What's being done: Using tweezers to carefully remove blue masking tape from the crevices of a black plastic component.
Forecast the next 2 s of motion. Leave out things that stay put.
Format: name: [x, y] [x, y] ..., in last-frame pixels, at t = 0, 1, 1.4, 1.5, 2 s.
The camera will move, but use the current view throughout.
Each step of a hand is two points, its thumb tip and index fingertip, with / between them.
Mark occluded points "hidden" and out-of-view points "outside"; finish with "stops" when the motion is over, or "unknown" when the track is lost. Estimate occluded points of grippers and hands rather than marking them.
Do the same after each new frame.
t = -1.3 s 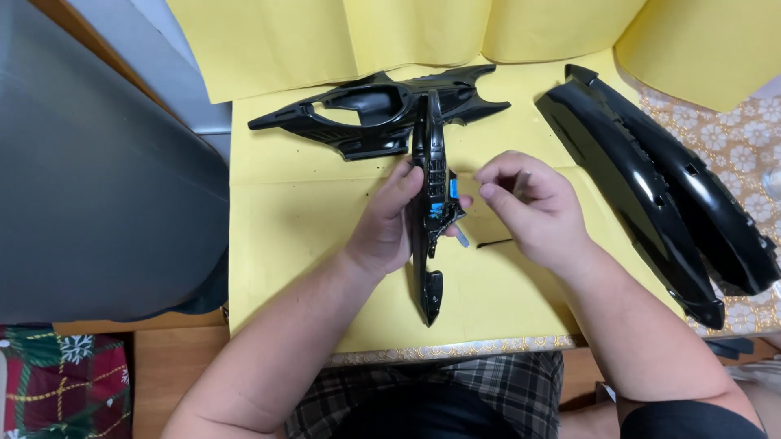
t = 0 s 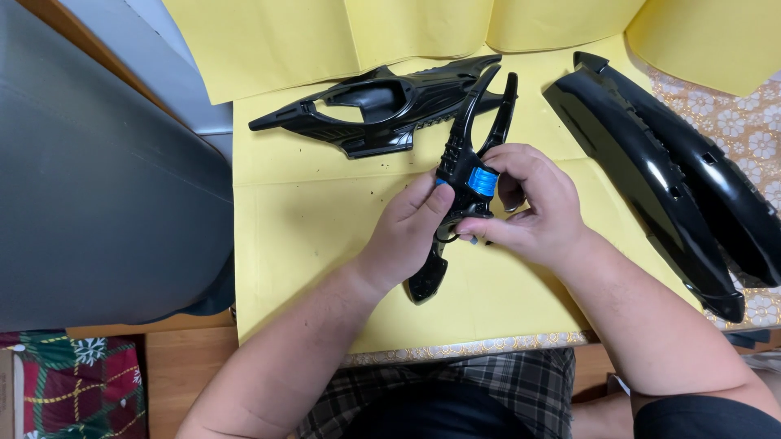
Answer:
left hand: [438, 184]/[462, 177] [445, 195]/[468, 167] [443, 204]/[468, 180] [444, 202]/[467, 184] [438, 202]/[452, 202]

